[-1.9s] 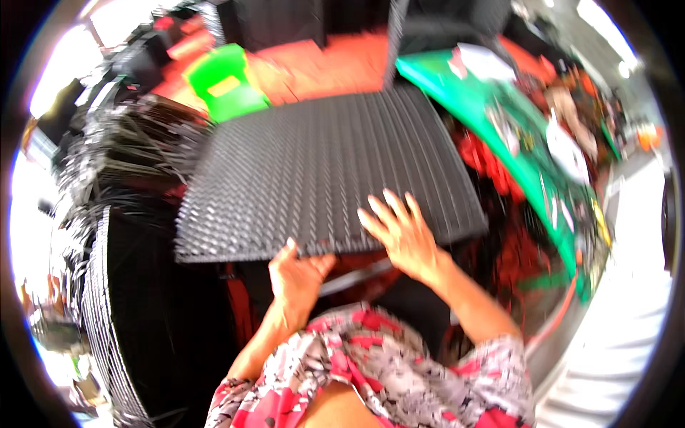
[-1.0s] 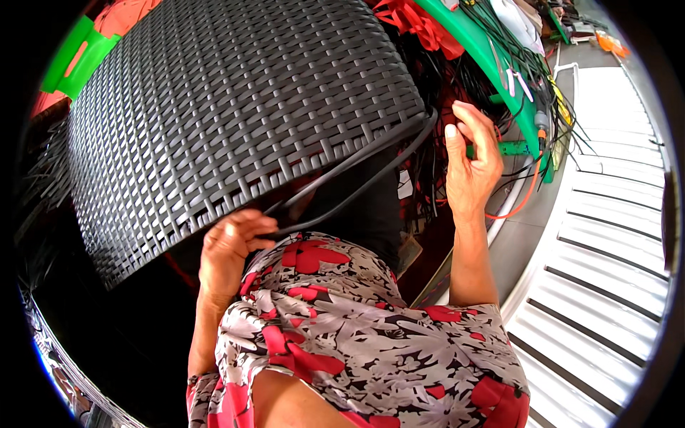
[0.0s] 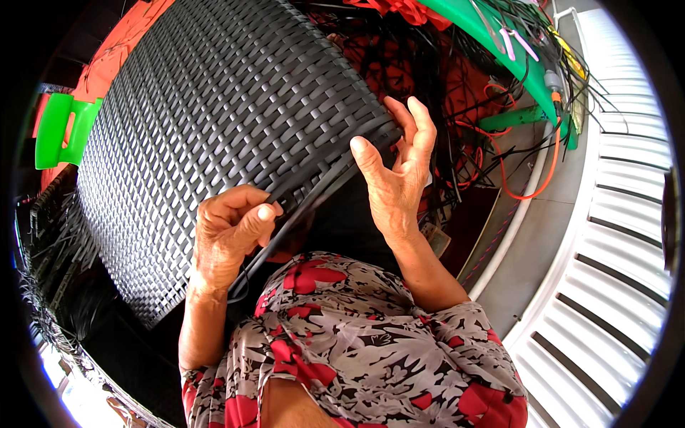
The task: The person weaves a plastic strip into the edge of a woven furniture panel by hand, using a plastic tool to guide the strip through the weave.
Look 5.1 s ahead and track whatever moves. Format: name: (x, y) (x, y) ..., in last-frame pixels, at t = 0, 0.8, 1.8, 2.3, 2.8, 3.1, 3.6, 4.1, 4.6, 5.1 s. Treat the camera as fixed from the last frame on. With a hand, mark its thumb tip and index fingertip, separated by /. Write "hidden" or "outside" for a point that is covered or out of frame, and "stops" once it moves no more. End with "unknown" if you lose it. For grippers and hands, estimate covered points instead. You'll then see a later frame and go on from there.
long black plastic weaving strip: (310, 198) (328, 187) (322, 234) (344, 252) (347, 273) (353, 269) (357, 253) (459, 144) (404, 157) (351, 161)
left hand: (275, 202)/(277, 210) (287, 218)/(284, 229) (313, 256)/(315, 260) (318, 264)/(317, 264) (338, 279)/(334, 278) (348, 277)/(345, 273) (333, 255)/(330, 243) (352, 177)/(348, 144) (357, 187)/(362, 153) (377, 199)/(359, 157)
right hand: (349, 142)/(413, 98) (395, 148)/(399, 120) (365, 283)/(348, 242) (381, 259)/(381, 229) (368, 277)/(361, 266) (374, 272)/(368, 266) (385, 254)/(381, 251) (395, 163)/(409, 116) (374, 160)/(385, 117) (372, 158)/(381, 128)

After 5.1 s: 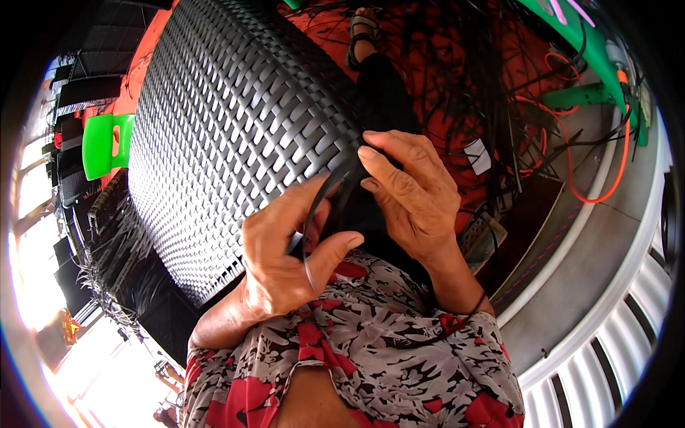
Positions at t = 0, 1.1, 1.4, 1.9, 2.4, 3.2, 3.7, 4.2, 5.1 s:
long black plastic weaving strip: (326, 193) (343, 346) (339, 353) (340, 363) (337, 349) (343, 354) (344, 353) (345, 351) (350, 340)
left hand: (359, 234)/(335, 188) (317, 196)/(322, 176) (305, 183)/(318, 167) (313, 184)/(322, 164) (325, 194)/(332, 174) (320, 203)/(338, 177) (326, 193)/(340, 176) (323, 198)/(334, 178) (333, 253)/(349, 240)
right hand: (362, 180)/(362, 147) (344, 182)/(387, 132) (364, 178)/(376, 147) (373, 171)/(378, 126) (398, 125)/(393, 84) (383, 135)/(383, 117) (371, 153)/(372, 118) (372, 152)/(368, 120) (391, 141)/(388, 118)

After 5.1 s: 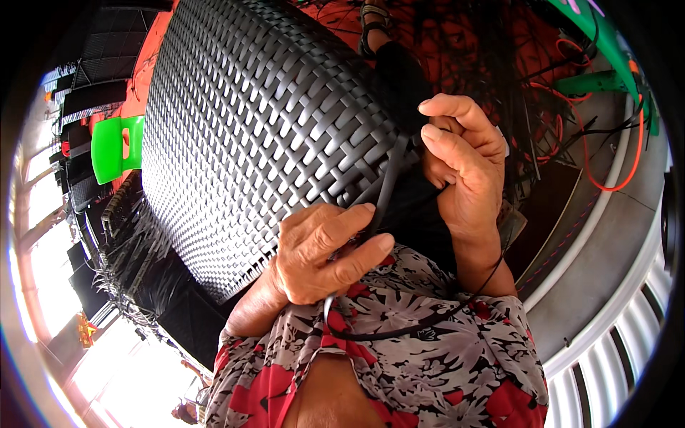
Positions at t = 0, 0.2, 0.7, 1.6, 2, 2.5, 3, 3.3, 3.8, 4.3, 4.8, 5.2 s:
long black plastic weaving strip: (391, 334) (390, 336) (352, 352) (370, 211) (351, 377) (435, 317) (395, 282) (344, 357) (349, 289) (412, 220) (387, 285) (372, 254)
left hand: (368, 245)/(388, 231) (364, 248)/(378, 230) (294, 235)/(314, 215) (272, 233)/(306, 217) (330, 306)/(340, 279) (258, 346)/(368, 279) (292, 355)/(350, 347) (186, 306)/(201, 331) (199, 253)/(223, 241) (277, 317)/(289, 322) (365, 294)/(364, 294) (348, 274)/(342, 274)
right hand: (427, 129)/(424, 106) (428, 129)/(420, 108) (439, 140)/(432, 125) (441, 181)/(420, 161) (338, 271)/(309, 246) (433, 220)/(416, 226) (523, 141)/(505, 118) (431, 116)/(431, 73) (429, 427)/(391, 380) (594, 104)/(599, 96) (418, 289)/(428, 270) (395, 270)/(400, 247)

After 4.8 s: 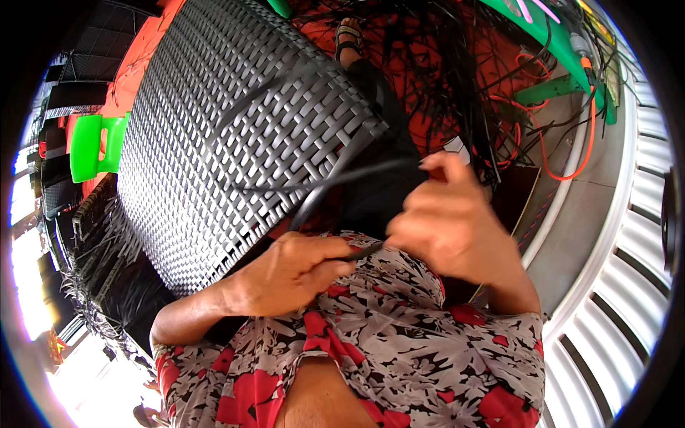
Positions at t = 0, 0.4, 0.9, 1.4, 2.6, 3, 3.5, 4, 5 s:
long black plastic weaving strip: (364, 251) (347, 228) (349, 246) (348, 249) (475, 66) (386, 67) (378, 71) (388, 160) (406, 140)
left hand: (343, 264)/(340, 266) (325, 247)/(319, 249) (330, 258)/(324, 258) (319, 265)/(313, 266) (386, 179)/(382, 138) (422, 209)/(425, 171) (371, 204)/(348, 147) (371, 181)/(390, 148) (374, 155)/(396, 148)
right hand: (394, 251)/(402, 232) (370, 239)/(374, 215) (368, 248)/(370, 239) (392, 247)/(385, 233) (463, 107)/(440, 90) (400, 75)/(369, 56) (386, 85)/(350, 65) (367, 121)/(356, 120) (393, 115)/(399, 114)

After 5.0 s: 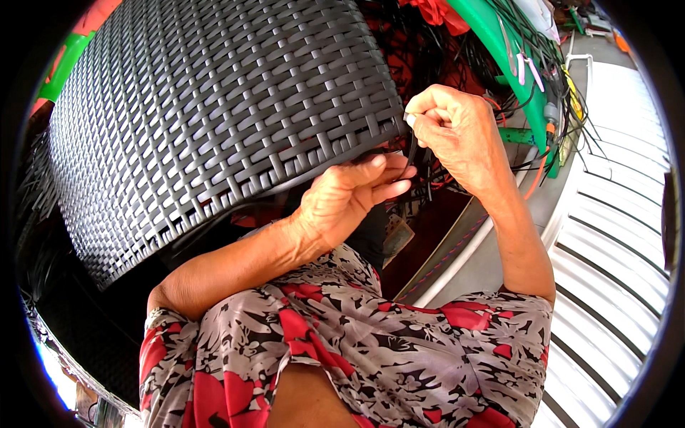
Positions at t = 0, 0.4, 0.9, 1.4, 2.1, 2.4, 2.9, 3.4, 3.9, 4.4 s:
long black plastic weaving strip: (412, 144) (402, 147) (404, 144) (406, 140) (390, 145) (374, 146) (365, 183) (392, 150) (354, 176) (436, 161)
pointed silver-grey weaving tool: (510, 51) (510, 51) (510, 51) (510, 51) (510, 51) (510, 51) (510, 51) (510, 51) (510, 51) (498, 35)
left hand: (377, 149)/(394, 148) (339, 112)/(375, 110) (351, 83)/(387, 82) (339, 80)/(373, 79) (311, 75)/(345, 73) (311, 79)/(339, 77) (366, 102)/(386, 109) (317, 260)/(321, 249) (467, 32)/(468, 32) (490, 68)/(508, 68)
right hand: (412, 118)/(414, 119) (415, 118)/(421, 123) (420, 115)/(425, 119) (417, 109)/(422, 113) (406, 113)/(414, 102) (352, 187)/(341, 172) (409, 160)/(409, 151) (400, 140)/(407, 136) (381, 141)/(388, 105) (366, 157)/(370, 119)

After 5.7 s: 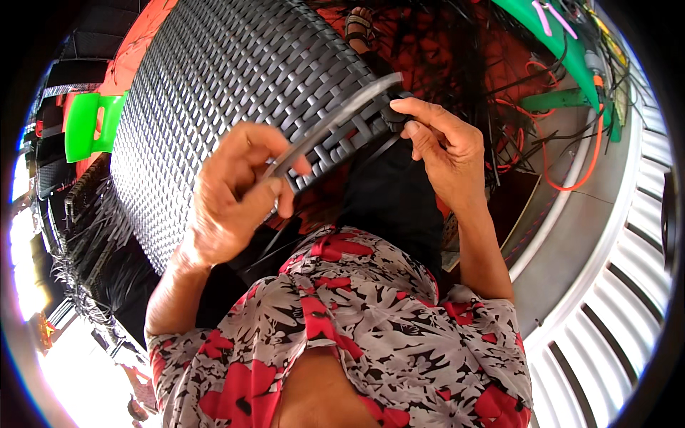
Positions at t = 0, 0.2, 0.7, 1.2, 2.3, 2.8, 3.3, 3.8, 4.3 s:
long black plastic weaving strip: (385, 147) (390, 147) (424, 103) (406, 121) (410, 144) (409, 145) (409, 147) (409, 147) (413, 141)
pointed silver-grey weaving tool: (326, 126) (332, 151) (326, 170) (330, 175) (333, 157) (338, 154) (340, 164) (331, 166) (335, 168)
left hand: (276, 185)/(284, 151) (297, 196)/(298, 166) (304, 205)/(304, 184) (306, 217)/(302, 194) (308, 196)/(308, 177) (310, 192)/(310, 176) (313, 204)/(310, 173) (300, 197)/(316, 183) (313, 186)/(330, 178)
right hand: (410, 126)/(397, 106) (416, 126)/(404, 102) (441, 122)/(438, 105) (409, 129)/(408, 98) (415, 177)/(423, 156) (418, 176)/(424, 159) (417, 178)/(425, 158) (416, 178)/(424, 159) (437, 190)/(448, 123)

